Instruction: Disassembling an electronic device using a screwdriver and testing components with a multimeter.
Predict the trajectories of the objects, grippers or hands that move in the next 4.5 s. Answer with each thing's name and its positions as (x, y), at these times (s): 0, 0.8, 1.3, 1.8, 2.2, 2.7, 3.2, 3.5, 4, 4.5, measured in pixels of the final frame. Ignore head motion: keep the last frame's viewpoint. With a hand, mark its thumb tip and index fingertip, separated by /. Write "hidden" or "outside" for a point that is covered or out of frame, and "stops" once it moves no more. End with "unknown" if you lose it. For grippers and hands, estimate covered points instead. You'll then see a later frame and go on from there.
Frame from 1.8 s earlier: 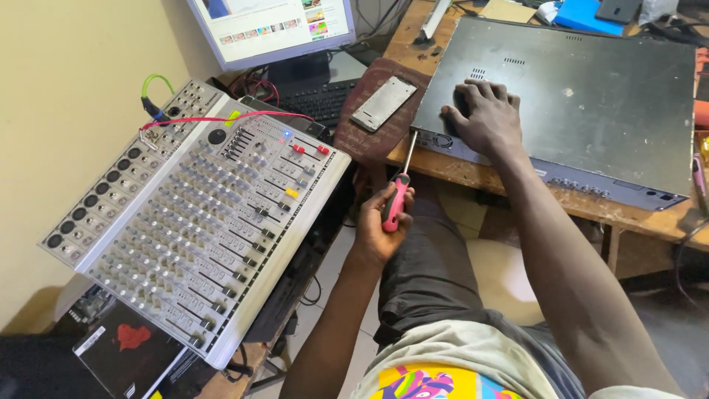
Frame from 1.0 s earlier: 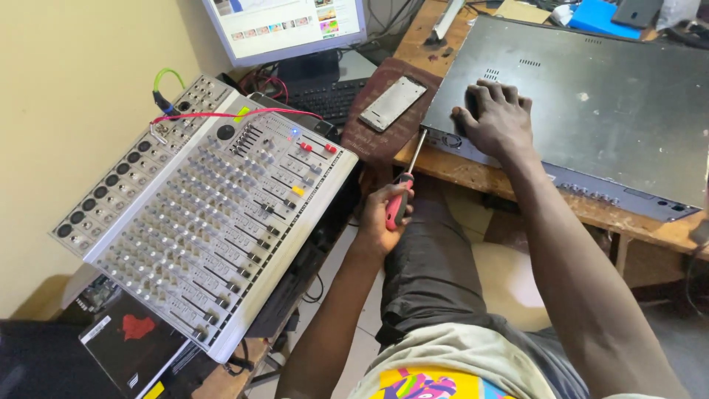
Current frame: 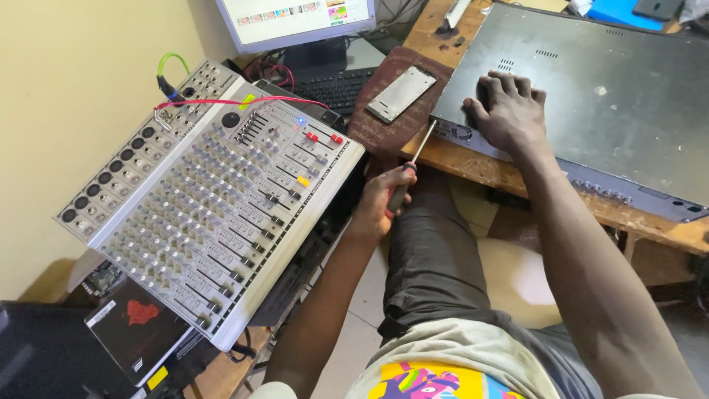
pink and black screwdriver: (408, 173) (409, 168) (412, 163) (412, 157) (408, 159) (422, 163) (418, 161) (415, 169) (425, 170) (419, 168)
left hand: (412, 178)/(411, 168) (401, 171)/(422, 171) (407, 170)/(418, 168) (414, 163)/(423, 170) (405, 162)/(413, 164) (416, 162)/(434, 171) (426, 166)/(426, 178) (411, 175)/(423, 170) (416, 177)/(440, 173) (415, 172)/(428, 168)
right hand: (465, 99)/(479, 84) (429, 87)/(433, 85) (431, 81)/(439, 87) (431, 80)/(447, 84) stops

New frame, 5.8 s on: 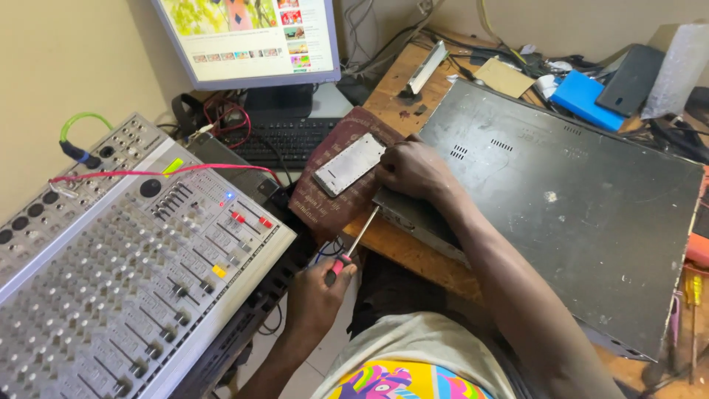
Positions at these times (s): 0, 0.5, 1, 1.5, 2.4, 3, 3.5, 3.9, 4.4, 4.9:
pink and black screwdriver: (342, 262) (354, 266) (343, 264) (346, 264) (341, 262) (345, 264) (358, 266) (347, 263) (342, 264) (351, 266)
left hand: (352, 268)/(346, 278) (345, 274)/(362, 270) (347, 277)/(342, 267) (337, 279)/(347, 262) (326, 270)/(341, 265) (347, 275)/(338, 246) (344, 269)/(373, 258) (343, 263)/(350, 270) (333, 270)/(352, 262) (342, 268)/(363, 281)

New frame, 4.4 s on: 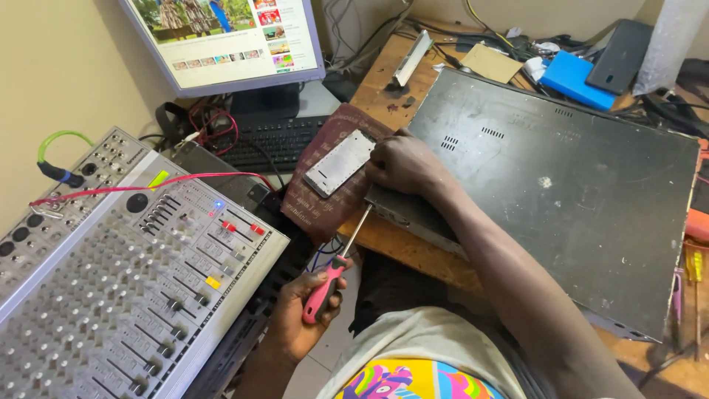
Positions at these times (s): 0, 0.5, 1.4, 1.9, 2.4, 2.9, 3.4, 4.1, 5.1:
pink and black screwdriver: (336, 267) (345, 268) (349, 269) (341, 264) (352, 271) (335, 258) (336, 265) (340, 265) (337, 258)
left hand: (326, 274)/(346, 264) (336, 270)/(359, 282) (338, 279)/(353, 277) (348, 282)/(336, 273) (342, 280)/(363, 281) (334, 277)/(333, 262) (331, 267)/(349, 271) (347, 275)/(343, 265) (340, 269)/(350, 268)

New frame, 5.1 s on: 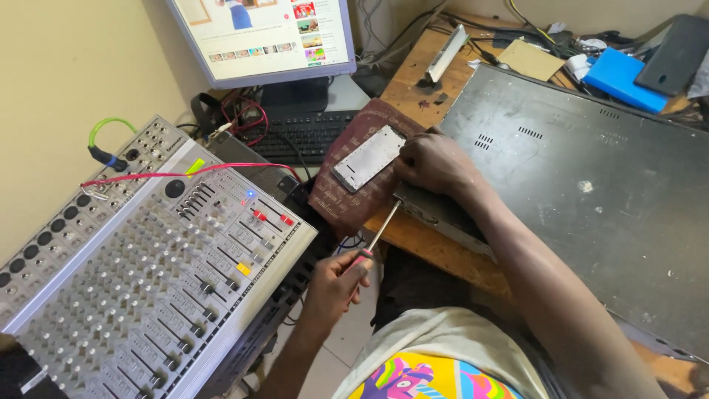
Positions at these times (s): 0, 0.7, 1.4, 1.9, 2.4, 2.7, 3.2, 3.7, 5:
pink and black screwdriver: (364, 255) (365, 258) (370, 261) (369, 264) (453, 222) (700, 263) outside outside outside
flat black metal electronic device: (574, 197) (574, 197) (574, 197) (574, 197) (574, 197) (568, 198) (554, 200) (547, 208) (592, 204)
left hand: (367, 266)/(377, 265) (371, 270)/(366, 274) (363, 273)/(383, 258) (374, 277)/(368, 266) (461, 259)/(456, 220) (477, 149)/(460, 127) (481, 124)/(452, 126) (480, 118)/(465, 139) (585, 33)/(522, 61)
right hand: (398, 163)/(418, 171) (396, 163)/(418, 172) (398, 163)/(417, 171) (397, 161)/(415, 172) (456, 203)/(438, 204) (699, 201)/(673, 215) (702, 222)/outside outside outside

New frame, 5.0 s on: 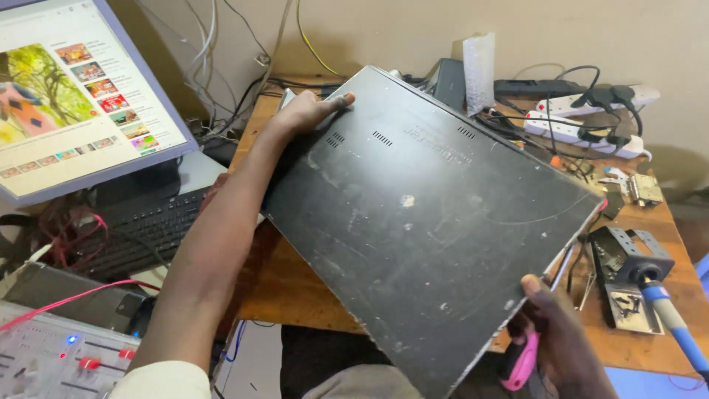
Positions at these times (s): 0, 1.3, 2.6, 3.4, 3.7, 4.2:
pink and black screwdriver: (534, 324) (432, 357) hidden (556, 368) (586, 327) (487, 349)
flat black metal electronic device: (421, 222) (374, 238) (362, 223) (374, 214) stops
red multimeter probe: hidden (497, 353) (497, 353) (516, 364) (574, 324) (550, 343)
left hand: (353, 96)/(322, 121) (406, 113)/(370, 131) (440, 362)/(533, 293) (474, 341)/(523, 278) (475, 338)/(529, 273) (488, 345)/(523, 273)
right hand: (524, 283)/(521, 305) (409, 360)/(383, 346) (398, 363)/(382, 351) (518, 336)/(510, 343) (561, 315)/(565, 309) (444, 348)/(440, 347)

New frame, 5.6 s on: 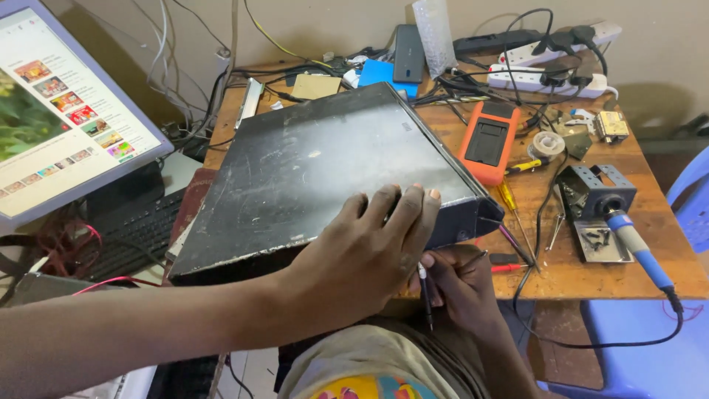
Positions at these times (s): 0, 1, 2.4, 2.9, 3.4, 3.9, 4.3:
pink and black screwdriver: hidden (481, 283) (489, 274) (480, 270) (509, 247) (519, 224) (519, 235)
flat black metal electronic device: (332, 177) (320, 181) (302, 165) (301, 164) (296, 162) stops
black multimeter probe: (427, 297) (458, 303) (451, 266) (450, 280) (459, 263) (469, 272) (458, 270)
left hand: (409, 254)/(435, 196) (429, 228)/(428, 219) (400, 193)/(398, 188) (401, 199)/(393, 191) (400, 195)/(396, 189) (396, 199)/(393, 187) (401, 184)/(394, 179)
right hand: (424, 254)/(418, 295) (480, 270)/(466, 276) (470, 234)/(468, 249) (507, 249)/(488, 265) (476, 202)/(514, 189) (464, 197)/(479, 201) (467, 191)/(486, 179)

